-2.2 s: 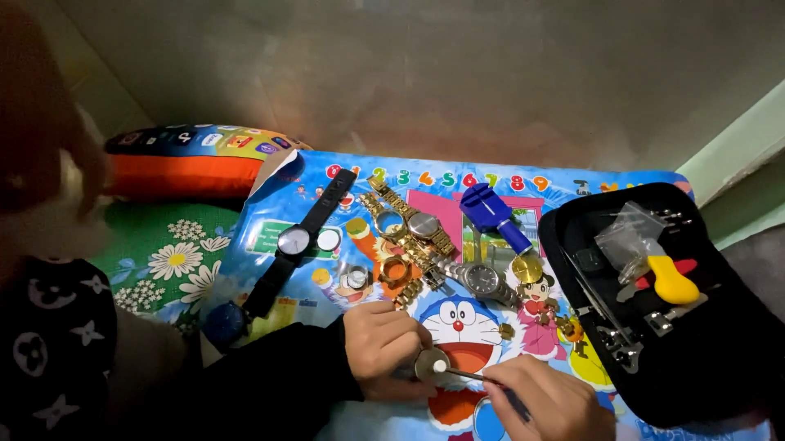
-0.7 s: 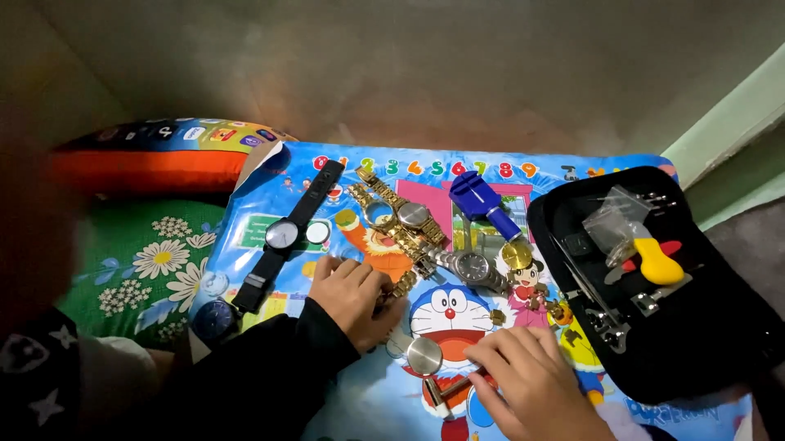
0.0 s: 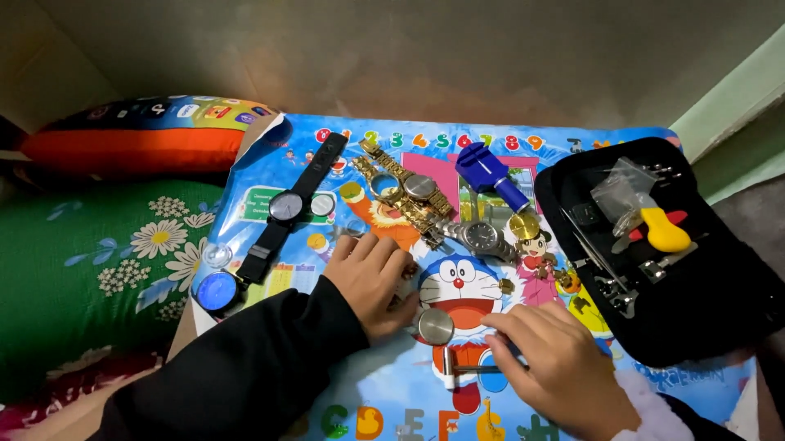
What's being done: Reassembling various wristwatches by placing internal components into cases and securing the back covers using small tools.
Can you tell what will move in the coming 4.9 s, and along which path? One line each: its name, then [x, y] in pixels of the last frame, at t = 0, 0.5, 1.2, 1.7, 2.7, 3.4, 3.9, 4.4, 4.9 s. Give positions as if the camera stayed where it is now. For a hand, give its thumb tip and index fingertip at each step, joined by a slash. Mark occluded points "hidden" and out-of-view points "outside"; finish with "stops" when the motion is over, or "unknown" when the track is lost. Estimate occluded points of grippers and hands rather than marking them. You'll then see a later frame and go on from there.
small metal hammer: [473, 369] [473, 373] [449, 401] stops
short gold watchband piece: [405, 276] [411, 275] [448, 309] [443, 294] [457, 308] [449, 315] [450, 306] [460, 308] [444, 309]
left hand: [412, 296]/[406, 262] [410, 282]/[419, 240] [430, 298]/[436, 298] [420, 288]/[431, 285] [434, 323]/[439, 309] [437, 317]/[433, 319] [413, 280]/[412, 280] [423, 314]/[398, 309] [433, 321]/[429, 316]
right hand: [494, 344]/[484, 323] [494, 347]/[486, 331] [459, 321]/[445, 314] [459, 311]/[453, 302] [464, 322]/[453, 308] [452, 334]/[449, 339] [454, 316]/[448, 318] [464, 314]/[453, 318] [448, 323]/[446, 322]

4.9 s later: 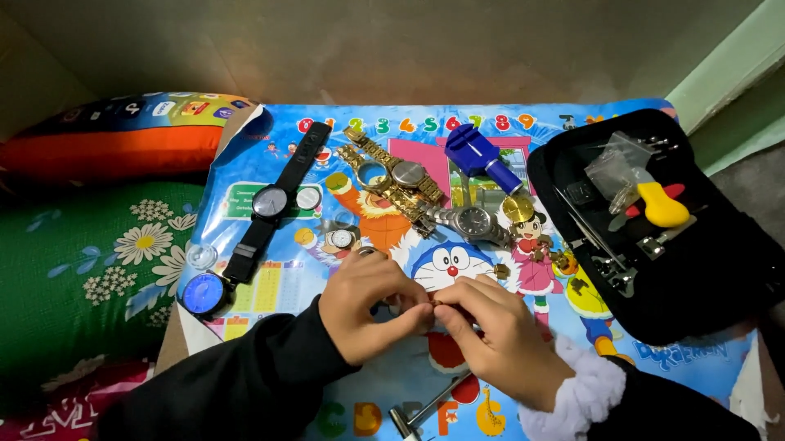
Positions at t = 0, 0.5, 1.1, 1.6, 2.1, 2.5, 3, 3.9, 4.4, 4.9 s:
short gold watchband piece: [433, 300] [432, 302] [436, 298] [442, 292] [438, 294] [445, 289] [423, 338] [420, 335] hidden hidden
left hand: [423, 313]/[419, 308] [421, 314]/[417, 312] [427, 313]/[428, 301] [427, 294]/[420, 294] [426, 306]/[423, 304] [423, 310]/[419, 311] [396, 308]/[392, 300] [410, 310]/[410, 304] [404, 288]/[408, 284] [366, 234]/[374, 221]
right hand: [439, 314]/[436, 313] [439, 310]/[433, 312] [445, 304]/[438, 309] [452, 293]/[447, 298] [448, 298]/[445, 298] [455, 293]/[449, 292] [433, 341]/[428, 337] [432, 344]/[429, 342] [428, 347]/[426, 344] [427, 340]/[423, 337]

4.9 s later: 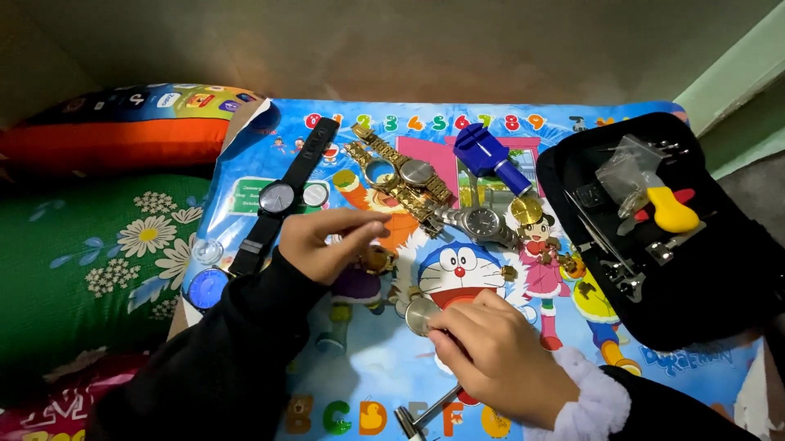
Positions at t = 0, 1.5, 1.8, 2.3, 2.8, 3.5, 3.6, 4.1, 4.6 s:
small metal hammer: [437, 405] [437, 405] [437, 405] [437, 405] [437, 405] [437, 405] [437, 405] [465, 379] [415, 315]
short gold watchband piece: hidden hidden hidden hidden hidden [445, 303] [449, 300] [464, 287] [520, 241]
left hand: [375, 232]/[383, 219] [347, 219]/[350, 195] [352, 224]/[357, 203] [376, 221]/[374, 212] [378, 223]/[382, 212] [445, 317]/[444, 293] [436, 309]/[444, 292] [459, 396]/[432, 357] [371, 274]/[355, 281]
right hand: [435, 340]/[431, 336] [437, 344]/[432, 340] [438, 345]/[435, 343] [438, 344]/[435, 342] [438, 343]/[435, 341] [452, 316]/[446, 309] [452, 316]/[447, 301] [467, 303]/[463, 278] [526, 262]/[529, 233]

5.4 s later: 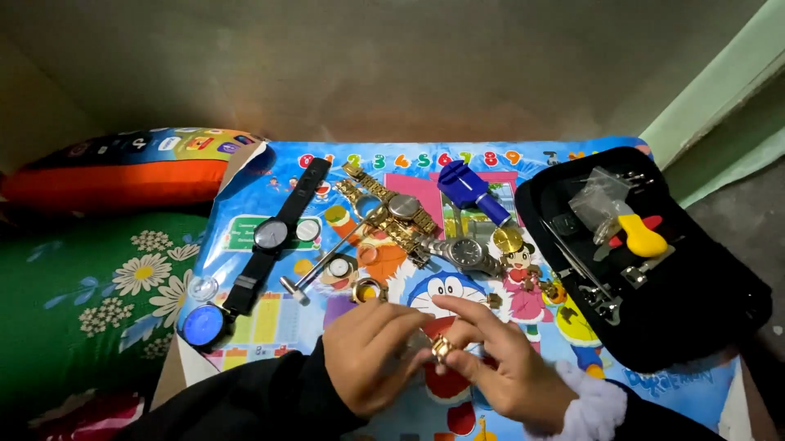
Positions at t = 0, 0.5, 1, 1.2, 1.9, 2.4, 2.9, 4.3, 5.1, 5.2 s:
short gold watchband piece: [440, 349] [439, 345] [441, 379] [434, 372] [436, 353] [437, 352] [439, 339] [415, 307] [418, 311] [421, 310]
left hand: [429, 351]/[427, 321] [433, 357]/[427, 335] [426, 405]/[442, 388] [432, 380]/[441, 374] [428, 367]/[447, 351] [426, 360]/[432, 342] [441, 355]/[438, 338] [412, 318]/[413, 315] stops
right hand: [450, 355]/[438, 299] [453, 348]/[432, 300] [446, 369]/[427, 303] [448, 392]/[429, 323] [455, 364]/[450, 344] [450, 360]/[444, 347] [447, 337]/[448, 334] [647, 237]/[650, 231] [592, 258]/[597, 249] [592, 261]/[601, 248]

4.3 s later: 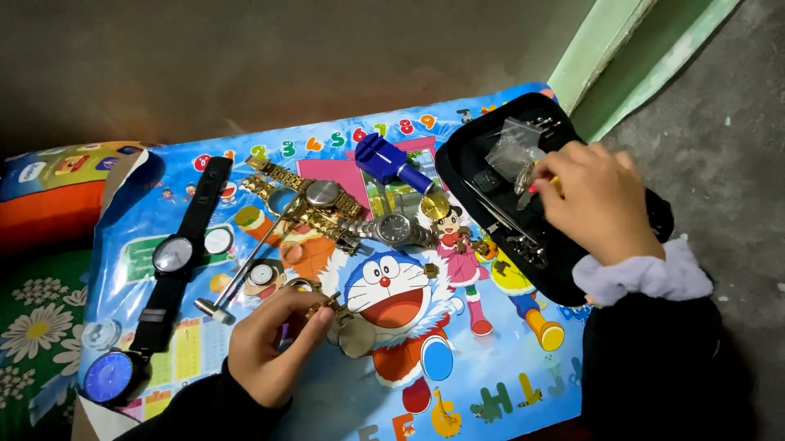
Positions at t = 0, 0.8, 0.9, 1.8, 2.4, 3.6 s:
metal tweezers: [500, 212] [500, 212] [500, 212] [481, 198] [491, 180] [507, 206]
right hand: [541, 185]/[543, 179] [496, 216]/[500, 206] [498, 219]/[503, 205] [503, 218]/[502, 206] [519, 193]/[520, 184] unknown

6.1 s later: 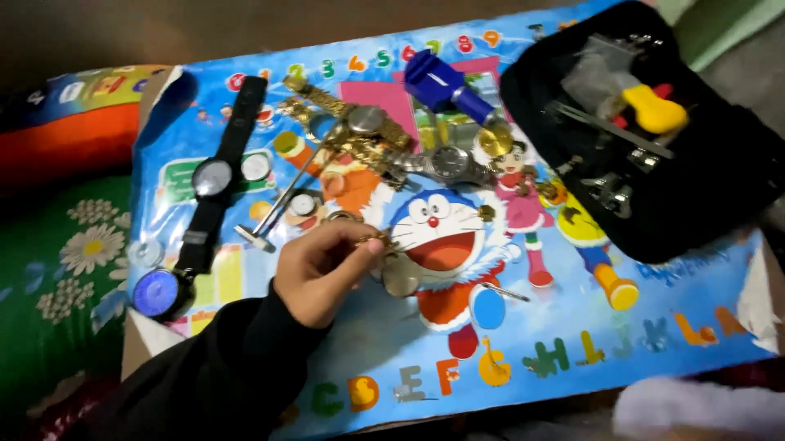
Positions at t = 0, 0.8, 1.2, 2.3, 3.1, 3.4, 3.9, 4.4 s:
thin metal pin tool: [505, 292] [470, 303] [451, 295] [394, 271] [392, 269] stops
right hand: [695, 388]/[711, 398] [484, 304]/[489, 294] [421, 317]/[396, 300] [404, 299]/[398, 293] stops

